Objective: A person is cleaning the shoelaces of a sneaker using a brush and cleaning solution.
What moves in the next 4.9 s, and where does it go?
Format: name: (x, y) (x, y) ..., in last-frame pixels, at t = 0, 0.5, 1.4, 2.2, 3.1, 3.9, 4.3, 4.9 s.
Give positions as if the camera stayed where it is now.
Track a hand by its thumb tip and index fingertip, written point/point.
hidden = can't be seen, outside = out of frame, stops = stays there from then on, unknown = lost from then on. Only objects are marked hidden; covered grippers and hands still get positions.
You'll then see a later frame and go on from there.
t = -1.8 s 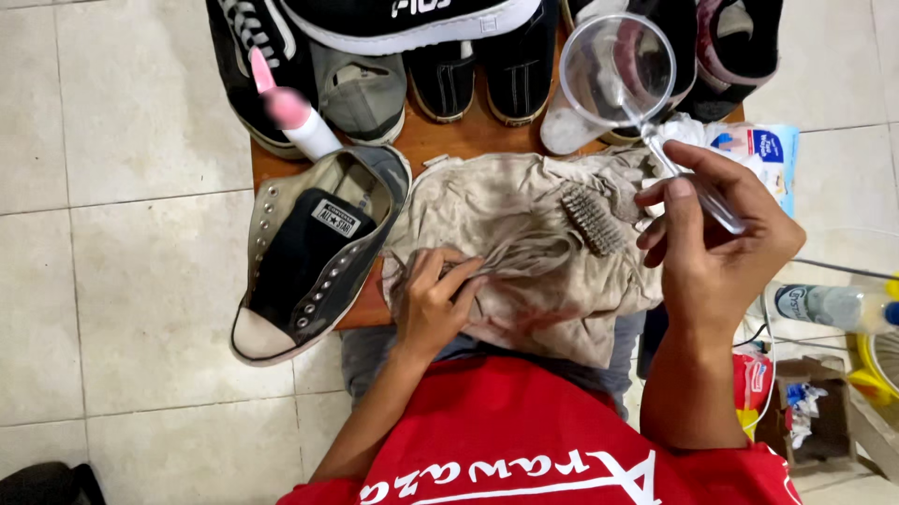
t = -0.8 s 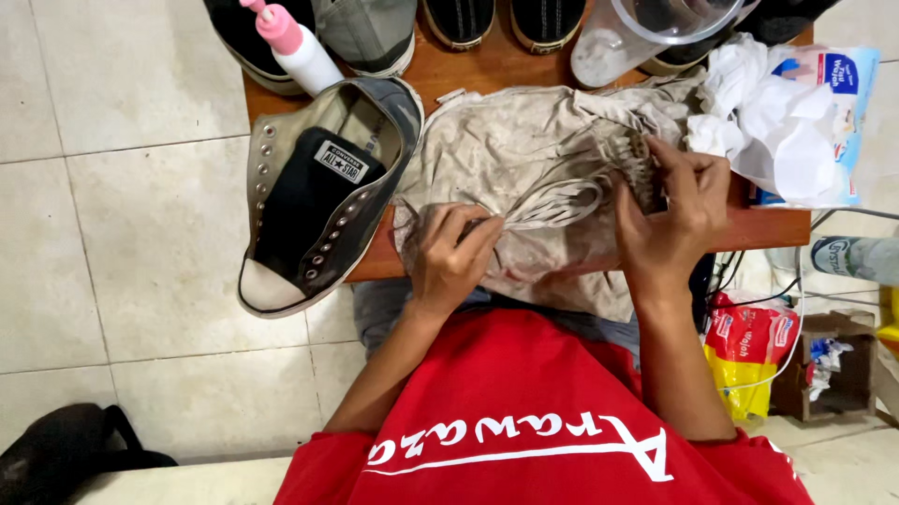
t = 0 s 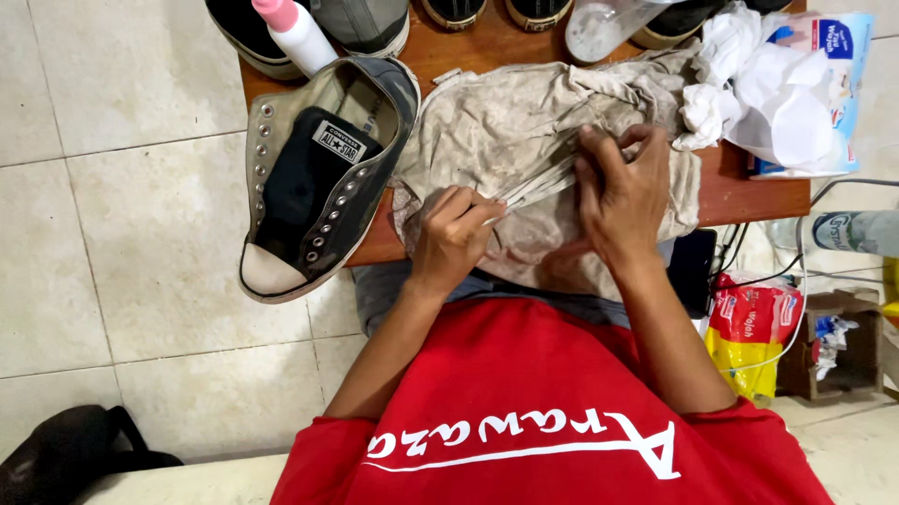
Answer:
small wooden scrub brush: (601, 150) (604, 155) (522, 192) (603, 157) (611, 131) (613, 137) (640, 128) (630, 175)
white shoelace bundle: (539, 185) (537, 178) (505, 213) (535, 187) (540, 183) (542, 184) (548, 176) (541, 183)
left hand: (500, 206)/(500, 215) (500, 204)/(500, 214) (495, 207)/(493, 219) (499, 211)/(499, 218) (498, 210)/(500, 215) (500, 212)/(501, 217) (499, 213)/(502, 214) (490, 229)/(495, 200)
right hand: (581, 161)/(581, 137) (587, 160)/(582, 135) (525, 180)/(553, 170) (628, 170)/(638, 127) (595, 154)/(587, 118) (592, 146)/(578, 125) (623, 140)/(608, 117) (597, 189)/(639, 140)

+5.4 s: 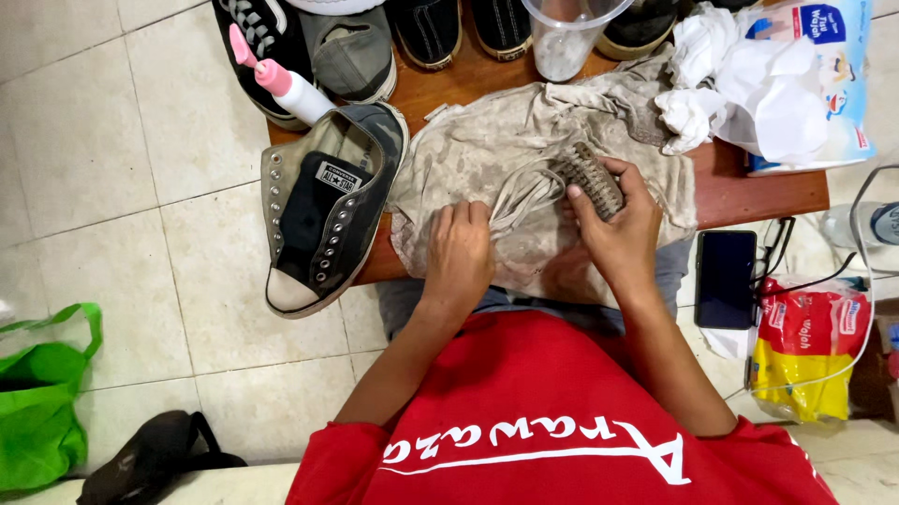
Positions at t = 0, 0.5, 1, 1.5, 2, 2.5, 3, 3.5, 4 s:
small wooden scrub brush: (591, 181) (596, 180) (597, 180) (595, 177) (622, 169) (640, 179) (528, 189) (529, 187) (537, 186)
white shoelace bundle: (523, 196) (525, 193) (524, 192) (517, 183) (535, 203) (544, 174) (501, 209) (494, 209) (493, 217)
left hand: (484, 240)/(483, 221) (493, 230)/(486, 225) (482, 234)/(484, 215) (483, 221)/(479, 209) (517, 206)/(531, 215) (536, 186)/(552, 187) (499, 226)/(494, 231) (487, 234)/(494, 228) (484, 233)/(487, 230)
right hand: (577, 189)/(599, 158) (584, 185)/(603, 159) (588, 184)/(607, 159) (585, 185)/(605, 155) (630, 182)/(639, 146) (622, 176)/(672, 143) (516, 211)/(511, 166) (521, 206)/(506, 167) (516, 207)/(501, 176)

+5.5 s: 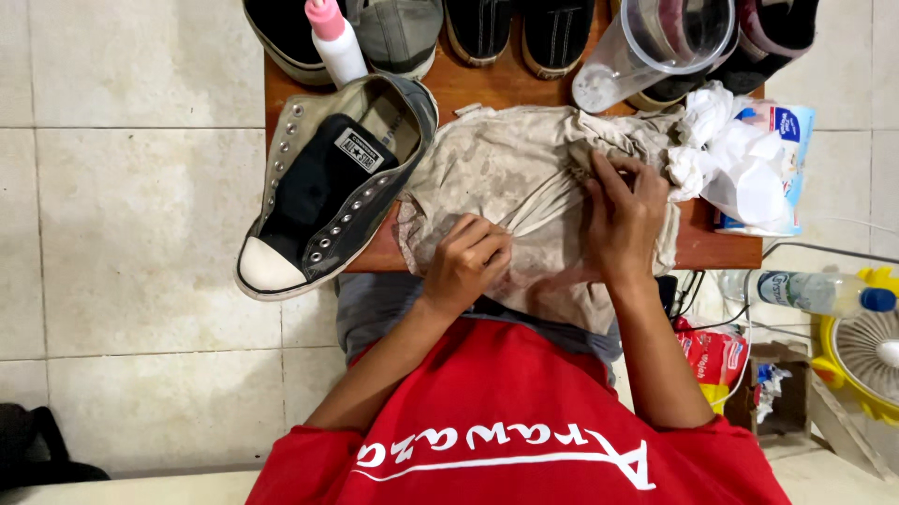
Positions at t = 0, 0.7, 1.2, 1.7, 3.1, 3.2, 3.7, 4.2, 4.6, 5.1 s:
small wooden scrub brush: (601, 168) (543, 217) (552, 208) (596, 197) (573, 194) (606, 169) (610, 185) (590, 190) (589, 178) (577, 195)
white shoelace bundle: (539, 205) (556, 186) (521, 222) (538, 214) (528, 217) (540, 205) (539, 209) (538, 210) (537, 209) (531, 217)
right hand: (586, 184)/(589, 157) (533, 218)/(532, 200) (550, 217)/(547, 198) (568, 202)/(570, 183) (561, 202)/(559, 188) (596, 178)/(598, 165) (589, 184)/(592, 171) (582, 188)/(586, 177) (582, 186)/(587, 179) (567, 210)/(573, 201)

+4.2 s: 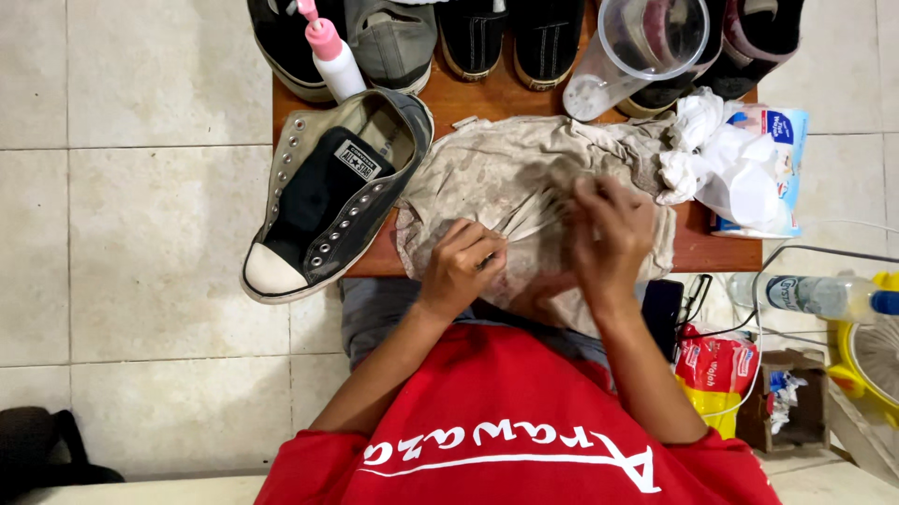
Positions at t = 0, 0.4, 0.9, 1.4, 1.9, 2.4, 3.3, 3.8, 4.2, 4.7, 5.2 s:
small wooden scrub brush: (579, 196) (578, 185) (565, 200) (575, 211) (622, 197) (665, 199) (625, 208) (625, 208) (619, 207) (531, 219) (546, 214)
white shoelace bundle: (531, 217) (530, 216) (525, 224) (526, 224) (544, 220) (541, 220) (531, 238) (541, 207) (542, 208) (517, 233) (519, 225)
left hand: (503, 248)/(503, 250) (502, 245)/(500, 251) (500, 246)/(499, 252) (501, 248)/(501, 252) (501, 249)/(501, 249) (490, 253)/(500, 246) (522, 241)/(505, 194) (496, 237)/(514, 216) (515, 254)/(518, 235) (504, 246)/(509, 238) (500, 240)/(507, 240)
right hand: (573, 195)/(575, 184) (573, 193)/(577, 186) (558, 216)/(562, 207) (565, 214)/(569, 205) (612, 206)/(623, 193) (677, 216)/(687, 196) (531, 228)/(521, 215) (550, 199)/(560, 195) (599, 224)/(622, 185) (524, 231)/(525, 211) (542, 223)/(542, 204)

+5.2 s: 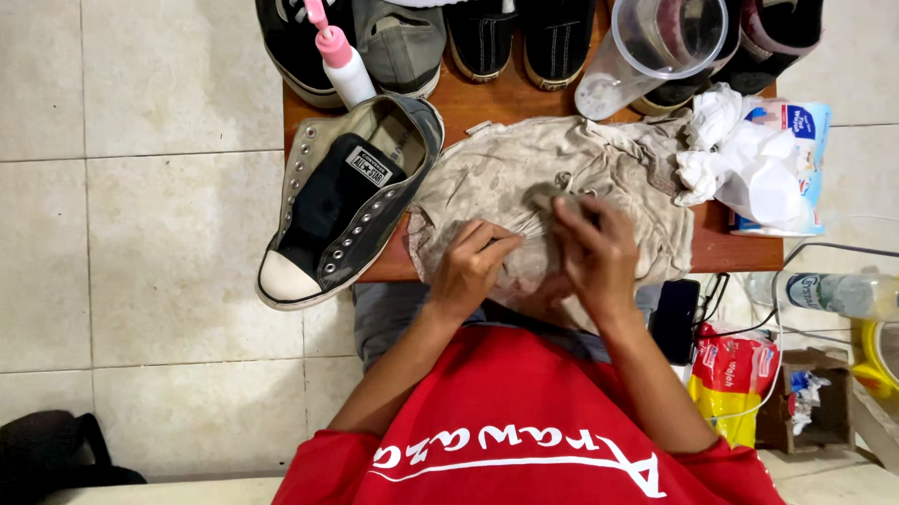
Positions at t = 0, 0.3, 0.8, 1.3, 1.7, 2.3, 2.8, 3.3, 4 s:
small wooden scrub brush: (562, 213) (573, 203) (537, 234) (641, 203) (666, 209) (557, 200) (520, 213) (556, 197) (573, 194)
white shoelace bundle: (534, 224) (537, 224) (551, 207) (558, 214) (565, 211) (510, 220) (508, 229) (522, 217) (527, 213)
left hand: (515, 240)/(522, 240) (513, 239)/(522, 245) (514, 241)/(521, 244) (506, 248)/(519, 236) (528, 229)/(542, 211) (513, 244)/(502, 221) (499, 226)/(501, 225) stops
right hand: (557, 223)/(558, 203) (574, 213)/(580, 191) (559, 227)/(559, 210) (630, 213)/(644, 192) (653, 218)/(672, 198) (545, 207)/(555, 184) (529, 224)/(530, 206) (556, 212)/(552, 198) (565, 204)/(571, 189)

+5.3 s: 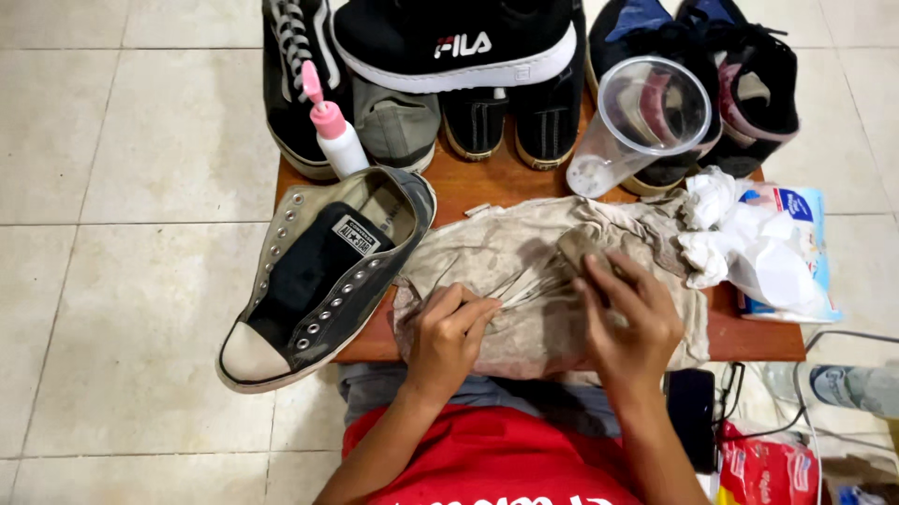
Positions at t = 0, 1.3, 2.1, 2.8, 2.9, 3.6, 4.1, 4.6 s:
small wooden scrub brush: (584, 255) (601, 243) (660, 270) (655, 258) stops
white shoelace bundle: (528, 283) (536, 276) (508, 262) (474, 283) (452, 277) (478, 282) (425, 270) (421, 281)
left hand: (498, 306)/(499, 305) (496, 304)/(496, 302) (472, 283)/(472, 277) (457, 284)/(455, 281) (448, 284)/(435, 278) (520, 311)/(514, 281) (491, 289)/(488, 270) (516, 275)/(515, 276)
right hand: (582, 278)/(588, 260) (588, 261)/(594, 249) (669, 276)/(673, 258) (545, 277)/(550, 273) (551, 267)/(553, 266) (630, 221)/(621, 218) (617, 222)/(619, 217) (629, 144)/(644, 126)

